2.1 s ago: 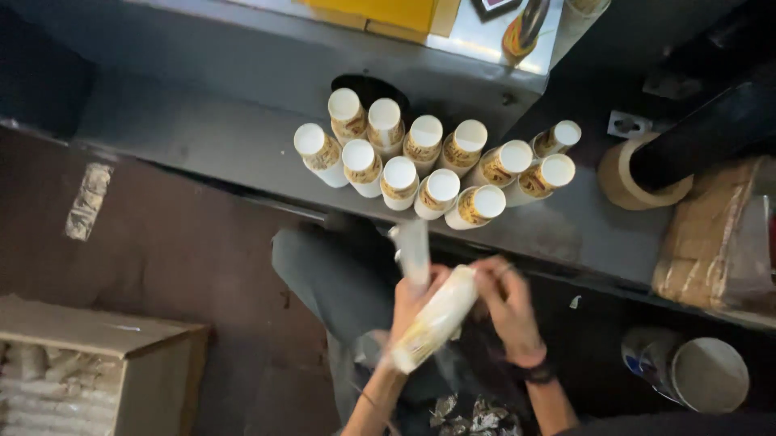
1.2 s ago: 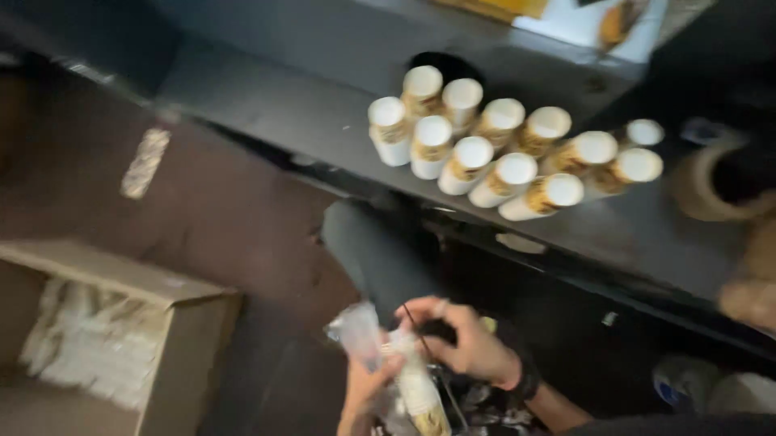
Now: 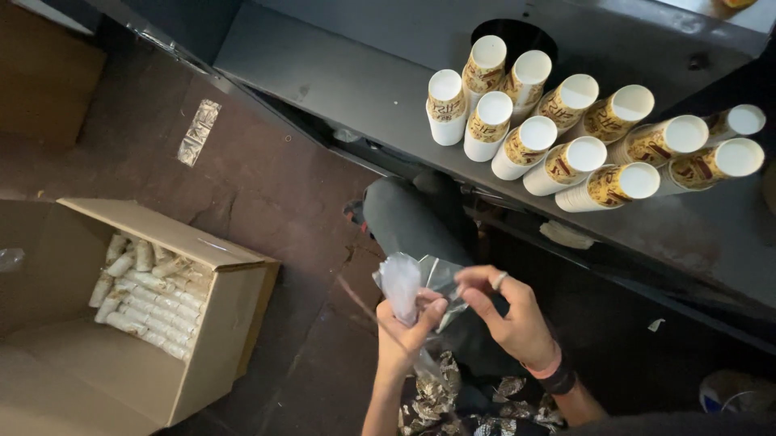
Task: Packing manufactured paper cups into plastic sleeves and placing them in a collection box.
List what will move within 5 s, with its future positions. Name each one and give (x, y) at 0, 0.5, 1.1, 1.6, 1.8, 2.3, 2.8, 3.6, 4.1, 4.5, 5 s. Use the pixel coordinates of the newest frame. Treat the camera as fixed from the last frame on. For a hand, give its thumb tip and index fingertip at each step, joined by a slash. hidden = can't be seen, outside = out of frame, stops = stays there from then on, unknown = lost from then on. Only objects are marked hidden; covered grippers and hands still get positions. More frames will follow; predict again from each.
bundle of clear plastic sleeves: (401, 293) (403, 282) (417, 297) (479, 333) (504, 323) (536, 193) (475, 237) (401, 286) (418, 285) (436, 284) (443, 280)
stack of paper cups: (609, 188) (609, 188) (609, 188) (609, 188) (609, 188) (611, 197) (499, 276) (446, 357) hidden hidden hidden
clear plastic sleeve: (443, 288) (462, 360) (410, 356) (412, 382) (431, 378) (501, 210) (477, 296) (446, 349) hidden hidden hidden
left hand: (440, 305)/(440, 302) (443, 303)/(448, 296) (455, 319)/(453, 315) (492, 364)/(496, 364) (508, 356)/(506, 353) (589, 204)/(583, 194) (503, 241)/(509, 239) (427, 324)/(433, 302) unknown
right hand: (465, 290)/(460, 281) (487, 307)/(482, 327) (500, 287)/(497, 318) (481, 381)/(463, 352) (507, 376)/(498, 356) (665, 185)/(666, 169) (557, 243)/(550, 235) (450, 323)/(433, 306) (450, 303)/(442, 273) (445, 306)/(442, 295) (444, 306)/(450, 309)

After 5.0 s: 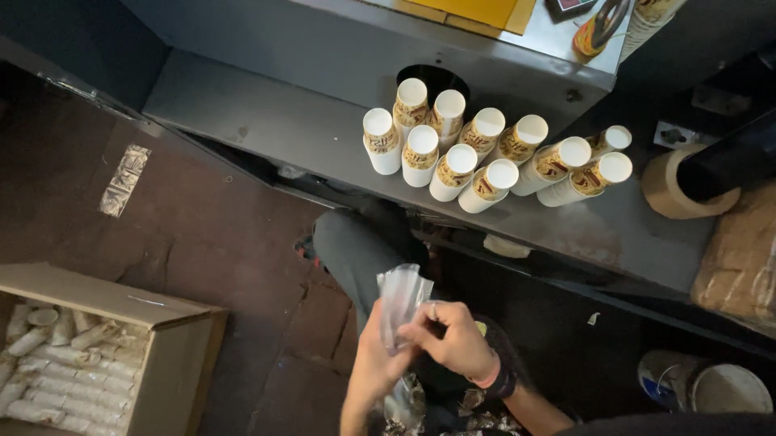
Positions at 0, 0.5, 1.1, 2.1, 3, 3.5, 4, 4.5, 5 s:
bundle of clear plastic sleeves: (400, 305) (390, 325) (356, 317) (404, 266) (412, 291) (360, 323) (219, 404) (355, 348) (405, 346)
stack of paper cups: (489, 187) (489, 187) (489, 187) (489, 187) (403, 414) (401, 391) hidden hidden hidden
stack of paper cups: (587, 179) (587, 179) (587, 179) (587, 179) (587, 179) (587, 179) (587, 179) (530, 215) (488, 202)
clear plastic sleeve: hidden (421, 329) (351, 334) (440, 357) (413, 397) (400, 386) hidden hidden hidden
left hand: (409, 332)/(390, 293) (405, 332)/(404, 337) (398, 327)/(403, 321) (449, 303)/(454, 302) (439, 322)/(439, 327) (392, 353)/(395, 335) (208, 417)/(239, 394) (335, 340)/(369, 306) (416, 344)/(419, 334)
right hand: (403, 330)/(409, 332) (422, 315)/(423, 320) (414, 315)/(396, 304) (488, 294)/(485, 294) (420, 397)/(423, 410) (387, 364)/(382, 340) (570, 197)/(677, 167) (503, 232)/(543, 207) (490, 278)/(490, 236)

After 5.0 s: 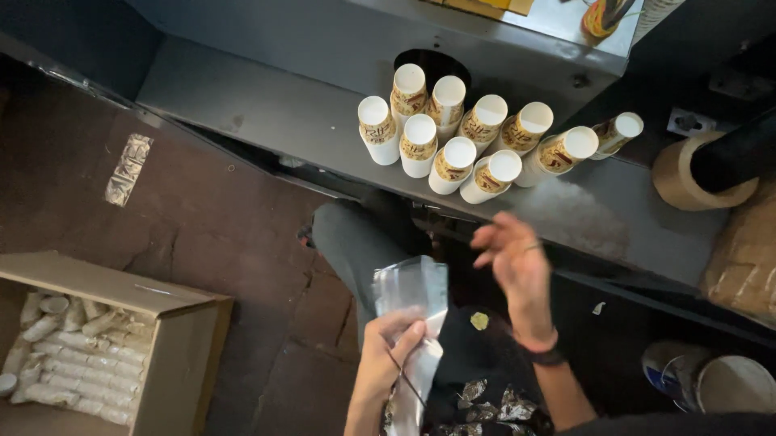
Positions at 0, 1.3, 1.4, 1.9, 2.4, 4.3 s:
bundle of clear plastic sleeves: (410, 327) (406, 308) (343, 303) (361, 315) (405, 320) (365, 314)
stack of paper cups: (491, 177) (491, 177) (491, 177) (491, 177) (491, 177) (387, 349)
clear plastic sleeve: hidden (451, 304) (449, 338) (341, 359) (366, 362) (393, 324)
left hand: (421, 325)/(424, 315) (421, 324)/(414, 308) (382, 307)/(382, 302) (408, 309)/(413, 298) (413, 325)/(415, 327) (389, 349)/(395, 327)
right hand: (496, 258)/(497, 216) (499, 269)/(491, 265) (502, 302)/(500, 289) (422, 299)/(403, 284) (445, 313)/(450, 336) (477, 249)/(463, 249)

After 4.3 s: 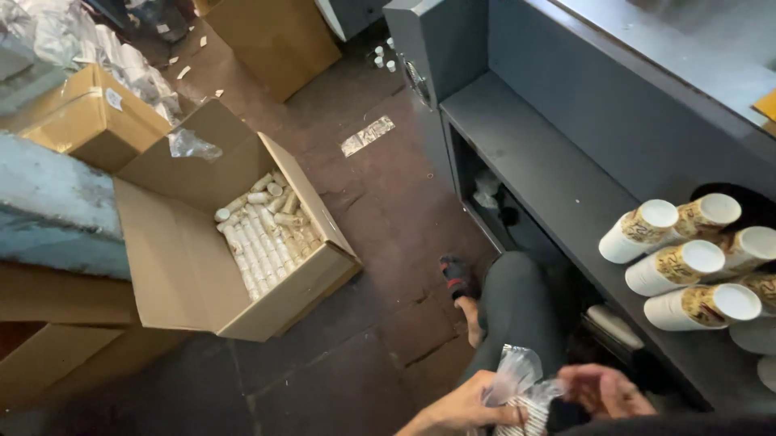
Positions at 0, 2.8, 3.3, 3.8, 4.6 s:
bundle of clear plastic sleeves: (512, 373) hidden hidden (462, 329) (576, 383)

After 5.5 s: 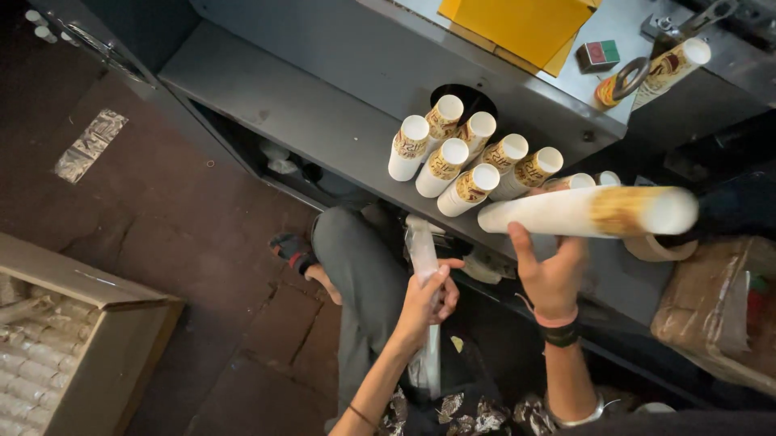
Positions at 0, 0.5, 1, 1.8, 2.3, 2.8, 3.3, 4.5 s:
long stack of paper cups: (588, 212) (559, 184) (594, 186) (549, 225) (574, 219) (592, 238) (619, 169) (629, 249)
right hand: (513, 226)/(545, 195) (500, 217)/(524, 198) (521, 212)/(549, 179) (525, 239)/(561, 207) (541, 238)/(581, 203) (567, 240)/(624, 221) (595, 182)/(633, 162) (555, 259)/(583, 227)

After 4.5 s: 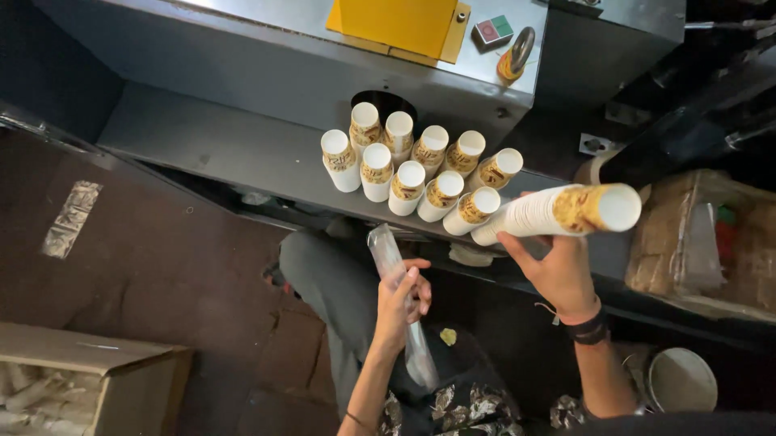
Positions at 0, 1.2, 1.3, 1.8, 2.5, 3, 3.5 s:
bundle of clear plastic sleeves: (400, 297) (451, 283) (452, 282) (490, 252) (405, 307) (370, 328) (378, 329)
long stack of paper cups: (558, 213) (576, 230) (564, 234) (548, 237) (519, 227) (544, 211) (651, 225)
stack of paper cups: hidden (515, 219) (515, 219) (520, 203) (530, 185) stops
left hand: (412, 269)/(425, 266) (477, 266)/(470, 237) (482, 268)/(477, 240) (513, 277)/(506, 253) (409, 283)/(423, 268) (364, 300)/(378, 276) (377, 302)/(390, 292)
right hand: (501, 237)/(521, 199) (552, 244)/(584, 216) (539, 245)/(567, 217) (527, 249)/(557, 219) (501, 241)/(528, 219) (516, 229)/(548, 191) (602, 234)/(669, 208)

